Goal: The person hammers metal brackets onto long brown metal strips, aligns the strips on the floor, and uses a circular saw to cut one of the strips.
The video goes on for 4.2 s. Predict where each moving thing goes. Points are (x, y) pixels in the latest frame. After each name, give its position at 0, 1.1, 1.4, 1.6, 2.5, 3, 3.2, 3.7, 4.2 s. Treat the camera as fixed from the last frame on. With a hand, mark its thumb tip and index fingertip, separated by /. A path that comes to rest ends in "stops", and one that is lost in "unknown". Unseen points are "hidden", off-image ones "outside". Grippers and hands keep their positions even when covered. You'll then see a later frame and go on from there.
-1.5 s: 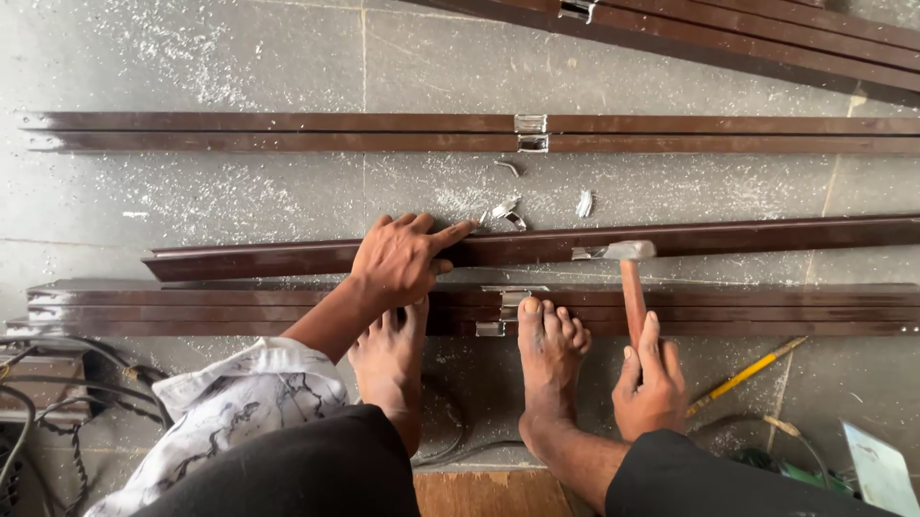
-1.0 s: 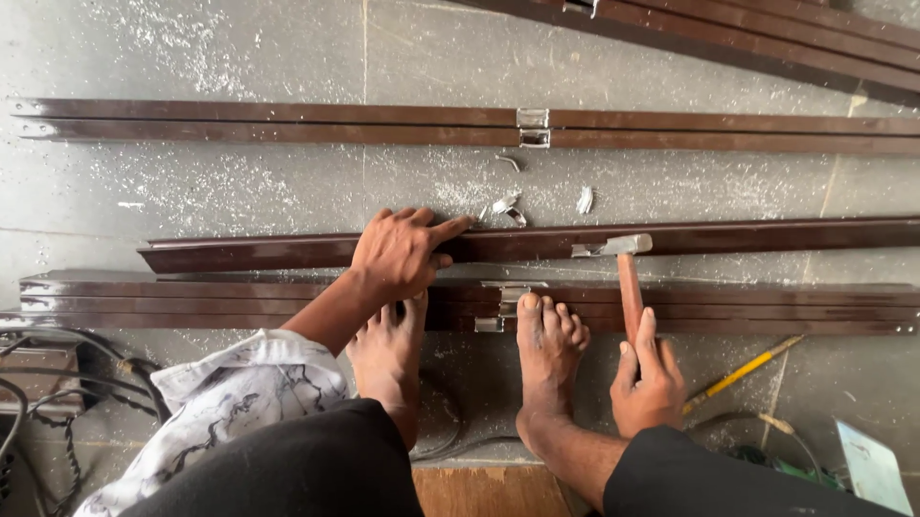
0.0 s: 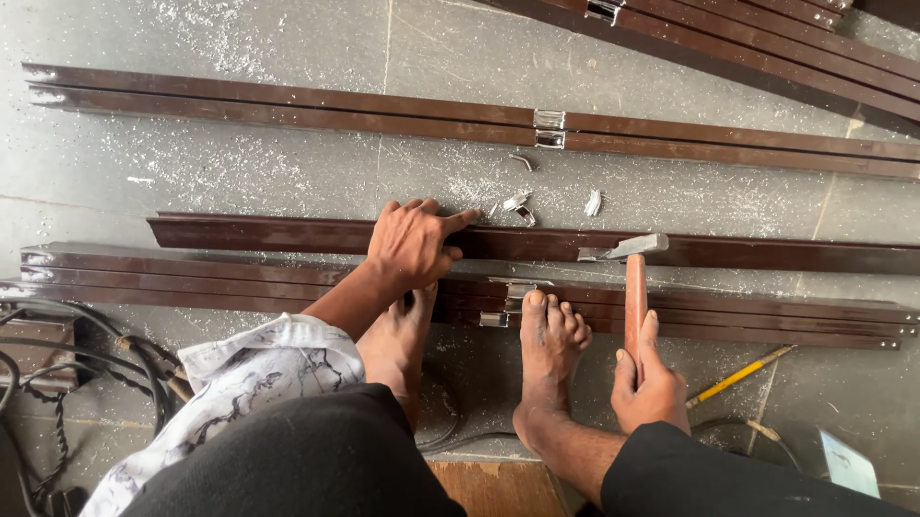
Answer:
wooden-handled hammer: (635, 292) (649, 293) (652, 291) (650, 291) (644, 292) (653, 290) (651, 287) (689, 290) (679, 298)
left hand: (459, 253)/(479, 208) (438, 235)/(440, 225) (436, 238)/(444, 218) (436, 238)/(443, 218) (433, 234)/(442, 214) (433, 233)/(440, 213) (433, 231)/(438, 214) (430, 248)/(449, 212) (448, 252)/(448, 231)
right hand: (621, 354)/(649, 309) (645, 361)/(671, 310) (645, 356)/(671, 311) (645, 357)/(670, 313) (645, 362)/(667, 315) (657, 360)/(676, 312) (658, 353)/(675, 302) (664, 353)/(667, 351) (659, 354)/(695, 325)

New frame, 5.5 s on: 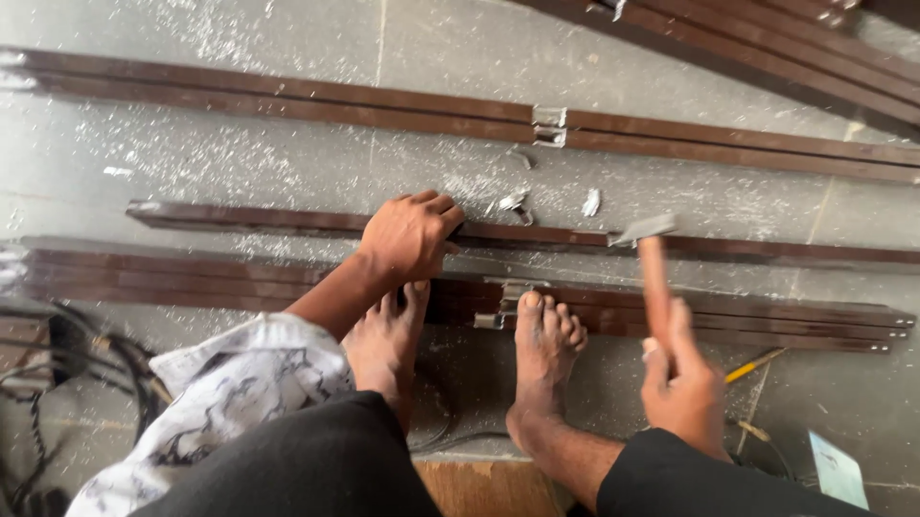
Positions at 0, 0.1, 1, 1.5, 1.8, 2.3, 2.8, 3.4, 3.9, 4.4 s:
wooden-handled hammer: (655, 284) (683, 278) (684, 281) (671, 285) (687, 306) (627, 388) (607, 385) stops
long brown metal strip: (546, 236) (548, 236) (547, 246) (546, 249) (543, 250) (532, 252) stops
left hand: (454, 249)/(449, 224) (455, 250)/(450, 226) (434, 243)/(446, 232) (443, 246)/(450, 231) (430, 236)/(445, 223) (417, 241)/(429, 227) stops
right hand: (651, 340)/(679, 296) (663, 336)/(695, 295) (664, 334)/(699, 299) (662, 341)/(692, 299) (676, 369)/(690, 355) (536, 328)/(533, 302) (591, 260)/(595, 253) (594, 249)/(602, 251) (591, 257)/(610, 256) (611, 244)/(617, 242)

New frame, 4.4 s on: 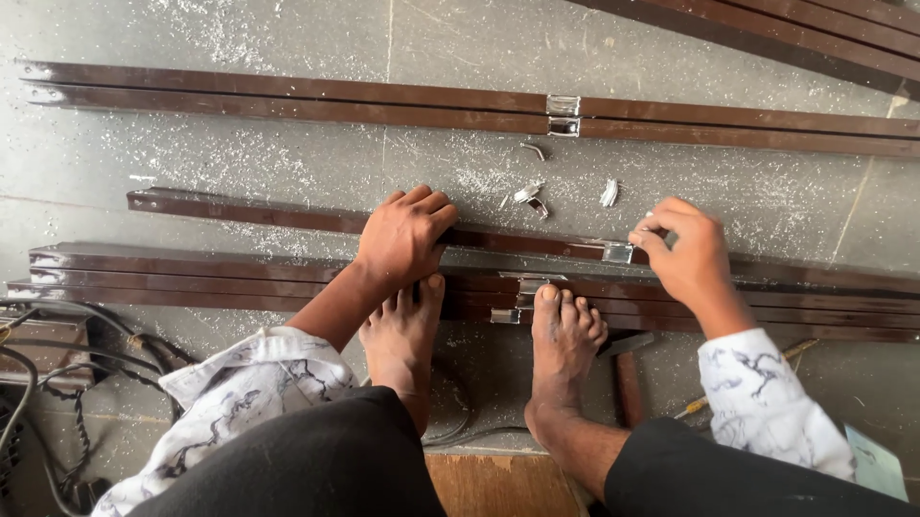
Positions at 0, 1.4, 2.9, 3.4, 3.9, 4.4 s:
long brown metal strip: (549, 246) (553, 249) (499, 250) (557, 258) (529, 256) (507, 278)
left hand: (436, 234)/(444, 224) (444, 245)/(450, 226) (443, 250)/(458, 228) (456, 254)/(479, 222) (411, 264)/(426, 232) (384, 190)/(377, 168)
right hand: (632, 235)/(638, 232) (638, 238)/(646, 235) (556, 262)/(562, 258) (659, 249)/(661, 226) (613, 267)/(608, 254) (653, 193)/(669, 172)

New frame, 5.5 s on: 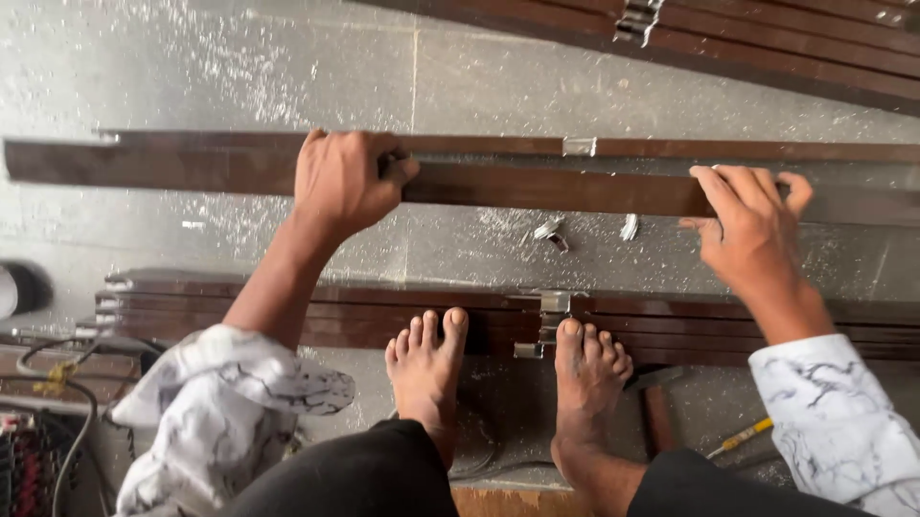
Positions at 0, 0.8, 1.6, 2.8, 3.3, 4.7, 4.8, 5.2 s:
long brown metal strip: (525, 188) (536, 260) (528, 272) (536, 259) (539, 252) (541, 259) (541, 259) (539, 268)
left hand: (409, 166)/(395, 164) (404, 254)/(412, 243) (406, 267)/(417, 257) (431, 268)/(440, 238) (417, 269)/(436, 227) (401, 251)/(414, 230) (406, 251)/(414, 235) (410, 256)/(425, 244)
right hand: (697, 214)/(696, 178) (688, 278)/(692, 243) (684, 284)/(689, 268) (684, 283)/(691, 248) (690, 286)/(699, 238) (691, 289)/(702, 250) (692, 288)/(710, 254) (680, 324)/(700, 331)

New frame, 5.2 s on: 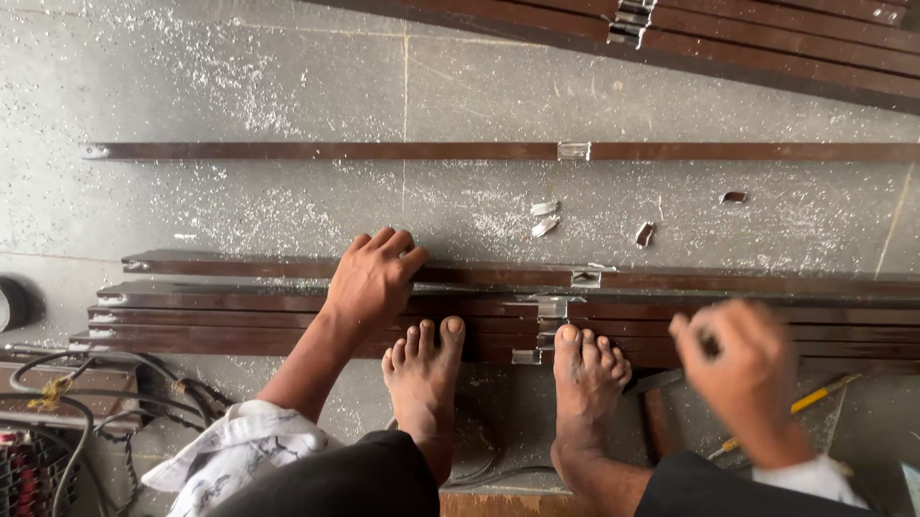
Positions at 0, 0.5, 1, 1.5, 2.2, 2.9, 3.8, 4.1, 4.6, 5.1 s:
long brown metal strip: (532, 276) (521, 271) (530, 278) (527, 274) (519, 294) stops
long brown metal strip: (522, 151) (522, 151) (522, 151) (522, 151) (522, 151) (529, 144) (539, 133) (538, 139) (527, 210) (514, 284)
left hand: (404, 266)/(419, 254) (451, 268)/(410, 265) (413, 272)/(411, 265) (403, 267)/(410, 263) (398, 205)/(387, 175) (418, 179)/(376, 136) (390, 161)/(379, 116) (395, 164)/(395, 115) (392, 218)/(383, 189) (405, 279)/(390, 266)
right hand: (673, 328)/(692, 335) (667, 353)/(689, 331) (699, 314)/(730, 279) (693, 285)/(685, 278) (677, 255)/(683, 236) (731, 168)/(736, 131) (754, 173)/(738, 132) (716, 170)/(705, 143) (708, 236)/(722, 207) (690, 277)/(691, 265)

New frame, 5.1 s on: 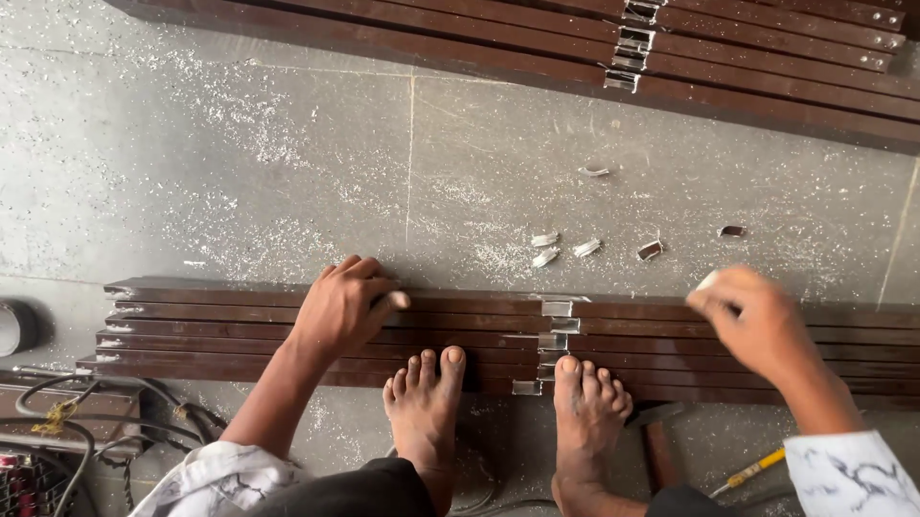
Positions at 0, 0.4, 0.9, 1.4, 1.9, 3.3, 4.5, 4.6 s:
small metal offcuts: (556, 248) (556, 248) (532, 260) (518, 258) (529, 289) (480, 327) hidden hidden
left hand: (409, 299)/(396, 286) (541, 275)/(536, 216) (516, 254)/(526, 238) (519, 237)/(539, 234) (530, 234)/(570, 251) (511, 271)/(547, 290) (275, 333)/(228, 313) (307, 339)/(256, 300)
right hand: (692, 302)/(693, 290) (605, 272)/(636, 213) (634, 253)/(633, 237) (713, 244)/(719, 225) (586, 227)/(584, 203) (575, 318)/(578, 305) (631, 294)/(661, 217) (617, 297)/(632, 208)

